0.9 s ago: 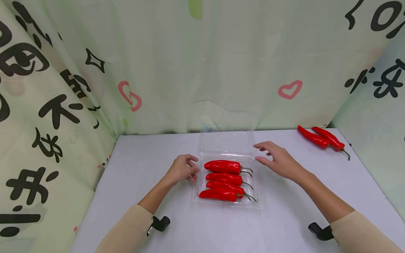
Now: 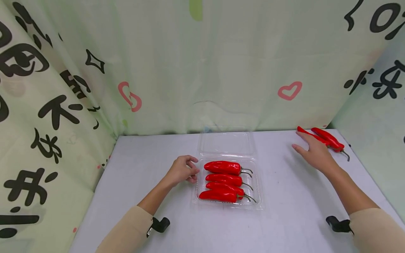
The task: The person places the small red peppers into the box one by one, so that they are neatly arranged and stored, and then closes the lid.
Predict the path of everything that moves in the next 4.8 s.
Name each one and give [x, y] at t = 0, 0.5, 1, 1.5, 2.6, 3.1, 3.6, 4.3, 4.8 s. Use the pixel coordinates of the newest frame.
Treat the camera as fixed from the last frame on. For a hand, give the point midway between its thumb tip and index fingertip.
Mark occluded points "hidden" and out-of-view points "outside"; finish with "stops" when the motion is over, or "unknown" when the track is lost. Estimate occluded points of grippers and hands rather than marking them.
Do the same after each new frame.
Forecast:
red pepper: [314, 137] [314, 137] [312, 138] [312, 137] [309, 142] [308, 143] [307, 144] [304, 145] [298, 147]
right hand: [296, 140] [308, 136] [312, 133] [316, 139] [314, 143] [316, 144] [314, 145] [310, 146] [304, 148]

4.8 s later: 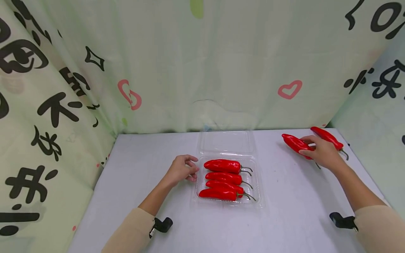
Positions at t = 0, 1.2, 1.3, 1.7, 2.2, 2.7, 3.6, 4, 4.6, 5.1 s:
red pepper: [297, 145] [269, 148] [267, 148] [255, 148] [241, 156] [233, 165] [223, 172] [221, 175] stops
right hand: [304, 146] [275, 150] [273, 150] [262, 150] [249, 157] [241, 165] [232, 173] [230, 176] stops

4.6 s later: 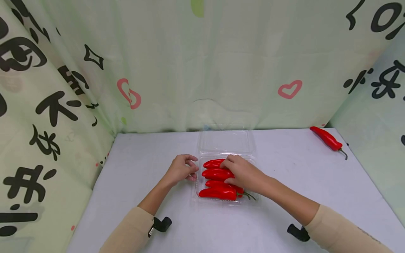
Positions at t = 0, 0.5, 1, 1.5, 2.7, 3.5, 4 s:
right hand: [228, 176] [228, 175] [228, 174] [227, 174] [263, 155] [307, 141] [331, 138]

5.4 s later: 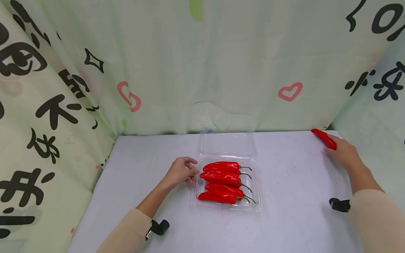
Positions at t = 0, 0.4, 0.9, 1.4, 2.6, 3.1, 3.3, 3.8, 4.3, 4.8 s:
red pepper: [326, 140] [326, 141] [326, 144] [325, 144] [307, 148] [291, 151] [286, 150] [273, 149] [255, 153] [240, 161]
right hand: [330, 144] [329, 146] [331, 147] [333, 148] [315, 149] [299, 152] [294, 152] [281, 152] [264, 155] [250, 162]

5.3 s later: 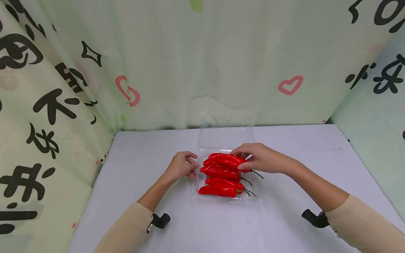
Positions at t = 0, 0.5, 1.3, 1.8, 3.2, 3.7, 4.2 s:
red pepper: [228, 161] [220, 169] [219, 178] stops
right hand: [239, 162] [230, 169] [227, 179] stops

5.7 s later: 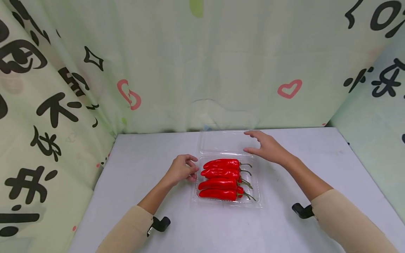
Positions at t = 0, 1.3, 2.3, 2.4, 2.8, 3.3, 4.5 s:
red pepper: [221, 173] [221, 173] [221, 173] [221, 173] [223, 170] [224, 163] [222, 153]
red pepper: [219, 183] [219, 183] [219, 183] [219, 183] [221, 179] [222, 172] [221, 162]
red pepper: [222, 163] [222, 163] [222, 163] [222, 163] [224, 160] [225, 154] [223, 145]
clear plastic box with hinged lid: [227, 169] [228, 169] [228, 162] [228, 161] [229, 156] [229, 151] [228, 154]
left hand: [204, 164] [204, 164] [204, 164] [205, 163] [206, 160] [207, 155] [207, 146]
right hand: [249, 142] [254, 137] [257, 129] [257, 127] [259, 123] [264, 121] [268, 141]

